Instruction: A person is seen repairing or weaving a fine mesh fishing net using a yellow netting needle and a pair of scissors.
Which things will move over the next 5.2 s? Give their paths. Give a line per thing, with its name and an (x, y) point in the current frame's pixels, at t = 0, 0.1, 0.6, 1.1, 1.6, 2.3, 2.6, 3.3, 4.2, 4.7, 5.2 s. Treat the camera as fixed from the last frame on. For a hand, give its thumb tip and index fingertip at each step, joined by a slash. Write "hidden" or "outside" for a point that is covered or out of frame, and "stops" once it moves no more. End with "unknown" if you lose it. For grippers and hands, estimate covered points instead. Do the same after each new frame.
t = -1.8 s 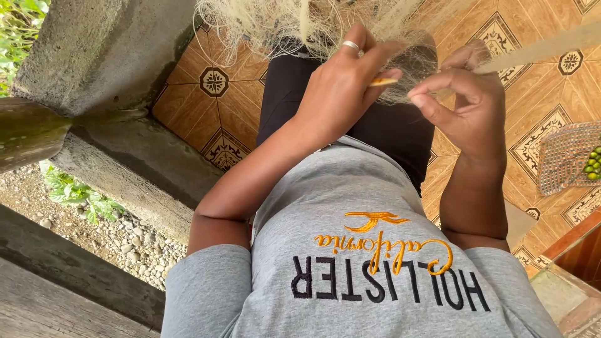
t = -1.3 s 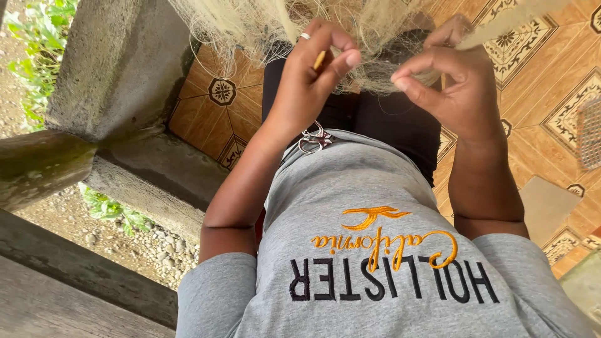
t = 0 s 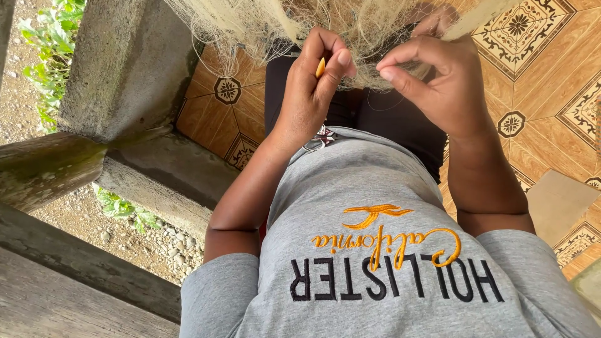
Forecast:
yellow netting needle: (320, 69) (321, 71) (315, 76) (306, 67) (308, 61) (317, 64) (324, 69) (319, 54) (315, 52) (318, 49) (324, 49)
fine mesh fishing net: (352, 23) (352, 23) (356, 21) (353, 22) (343, 23) (345, 18) (347, 21) (351, 20) (354, 12) (352, 10) (349, 11)
left hand: (345, 53)/(346, 63) (344, 55)/(343, 65) (348, 59)/(346, 47) (335, 48)/(335, 60) (332, 42)/(331, 54) (362, 66)/(359, 58) (366, 66)/(356, 74) (368, 57)/(365, 63) (367, 55)/(371, 52) (369, 53)/(368, 54) (371, 51)/(356, 64)
right hand: (378, 63)/(381, 66) (380, 62)/(384, 65) (377, 68)/(379, 69) (377, 67)/(380, 67) (378, 66)/(380, 65) (381, 64)/(382, 62) (383, 60)/(383, 59) (397, 56)/(395, 49) (394, 56)/(395, 41) (383, 53)/(384, 48) (383, 54)/(388, 54)

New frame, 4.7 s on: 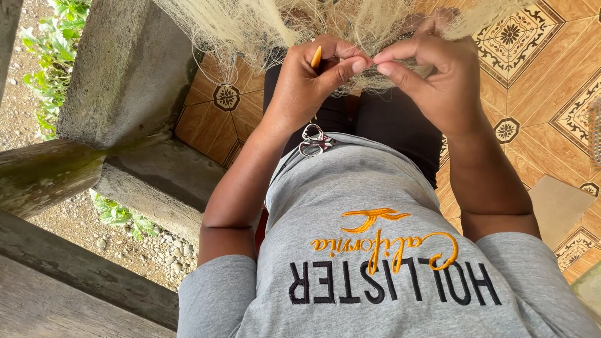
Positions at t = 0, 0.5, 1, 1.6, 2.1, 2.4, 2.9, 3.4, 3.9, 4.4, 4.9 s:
yellow netting needle: (316, 59) (321, 60) (325, 59) (328, 61) (325, 62) (324, 63) (325, 65) (326, 63) (324, 64) (324, 63) (328, 73)
left hand: (364, 63)/(363, 64) (366, 61)/(352, 73) (368, 61)/(360, 71) (371, 62)/(361, 70) (370, 63)/(365, 72) (374, 75)/(372, 71) (370, 71)/(366, 72) (371, 66)/(366, 65) (371, 66)/(363, 68) (367, 60)/(358, 66) (369, 63)/(365, 69)
right hand: (378, 63)/(379, 58) (378, 64)/(383, 64) (371, 75)/(381, 69) (361, 83)/(381, 68) (371, 66)/(383, 68) (378, 66)/(387, 64) (373, 65)/(379, 59) (371, 63)/(380, 58) (368, 65)/(376, 61) (366, 63)/(374, 56) (367, 59)/(377, 52)

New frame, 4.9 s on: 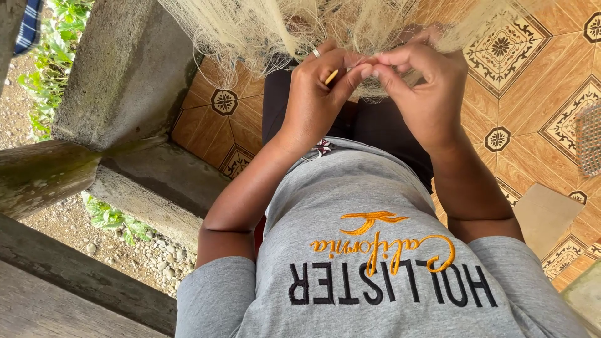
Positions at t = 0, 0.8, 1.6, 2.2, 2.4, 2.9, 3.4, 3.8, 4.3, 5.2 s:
yellow netting needle: (331, 77) (324, 71) (271, 112) (330, 147) (341, 157) (343, 162) (317, 122) (348, 61) (309, 92) (295, 109)
fine mesh fishing net: (343, 24) (342, 23) (336, 30) (336, 23) (334, 25) (329, 29) (329, 25) (329, 17) (339, 26) (326, 30)
left hand: (371, 68)/(367, 74) (367, 62)/(361, 67) (299, 89)/(276, 60) (356, 149)/(349, 142) (357, 150)/(343, 156) (356, 156)/(341, 160) (338, 104)/(348, 93) (379, 58)/(390, 64) (341, 69)/(343, 78) (326, 88)/(315, 71)
right hand: (368, 64)/(378, 58) (371, 70)/(378, 71) (386, 70)/(392, 73) (390, 71)/(395, 71) (388, 82)/(392, 79) (393, 81)/(399, 81) (396, 85)/(401, 83) (390, 88)/(397, 84) (378, 72)/(385, 71) (381, 74)/(387, 77)

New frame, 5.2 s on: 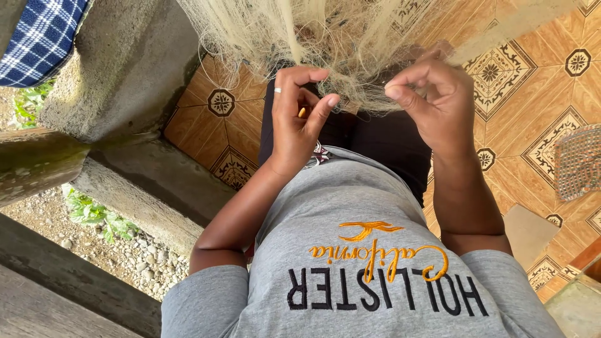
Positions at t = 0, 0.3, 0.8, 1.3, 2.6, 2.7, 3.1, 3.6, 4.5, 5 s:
yellow netting needle: (302, 113) (296, 121) (331, 158) (329, 160) (309, 84) (306, 87) (302, 97) (307, 78) (329, 141) (365, 119)
left hand: (335, 95)/(326, 78) (324, 105)/(322, 93) (346, 152)/(337, 157) (343, 153)/(332, 158) (339, 74)/(331, 86) (336, 75)/(336, 84) (324, 74)/(328, 86) (329, 57)/(332, 70) (343, 153)/(349, 147) (348, 128)/(357, 107)
right hand: (387, 86)/(393, 89) (392, 86)/(398, 90) (391, 87)/(395, 84) (390, 85)/(395, 82) (389, 87)/(396, 89) (387, 88)/(395, 89) (387, 89)/(393, 89) (386, 95)/(390, 92) (401, 87)/(405, 86) (400, 103)/(404, 100)

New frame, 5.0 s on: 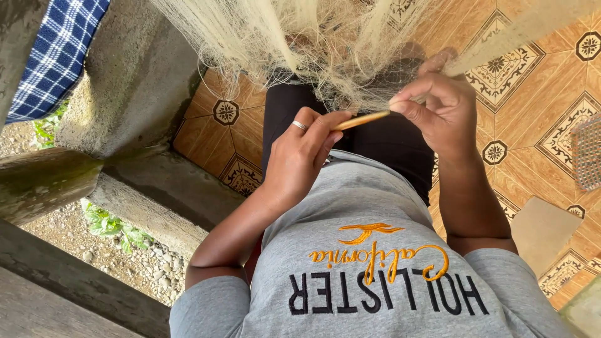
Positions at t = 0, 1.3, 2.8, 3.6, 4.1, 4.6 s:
yellow netting needle: (357, 122) (350, 51) (317, 65) (360, 119) (364, 116) (365, 111)
fine mesh fishing net: (336, 41) (319, 39) (323, 41) (322, 50) (323, 48) (326, 42)
left hand: (340, 132)/(348, 111) (372, 77)/(357, 89) (327, 86)/(312, 61) (350, 137)/(347, 127) (354, 133)/(349, 123) (350, 127)/(348, 110)
right hand: (391, 104)/(396, 100) (389, 95)/(396, 94) (382, 95)/(388, 94) (388, 101)/(396, 99) (387, 104)/(395, 101) (388, 109)/(396, 108)

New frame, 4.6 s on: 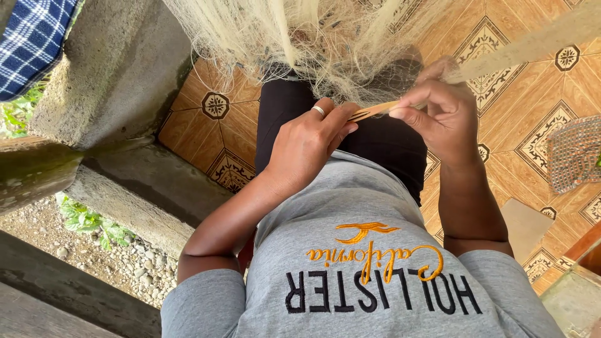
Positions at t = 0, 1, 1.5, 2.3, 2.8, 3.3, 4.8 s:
yellow netting needle: (370, 112) (405, 115) (391, 122) (370, 175) (297, 115) (360, 141) (323, 97)
fine mesh fishing net: (333, 39) (346, 30) (340, 37) (335, 48) stops
left hand: (354, 127)/(352, 110) (371, 116)/(388, 106) (403, 136)/(409, 145) (364, 184)/(374, 177) (288, 119)/(283, 110) (340, 127)/(359, 122) (338, 95)/(352, 91)
right hand: (393, 111)/(400, 110) (379, 121)/(385, 117) (378, 114)/(381, 108) (383, 102)/(387, 100) (385, 106)/(388, 106) stops

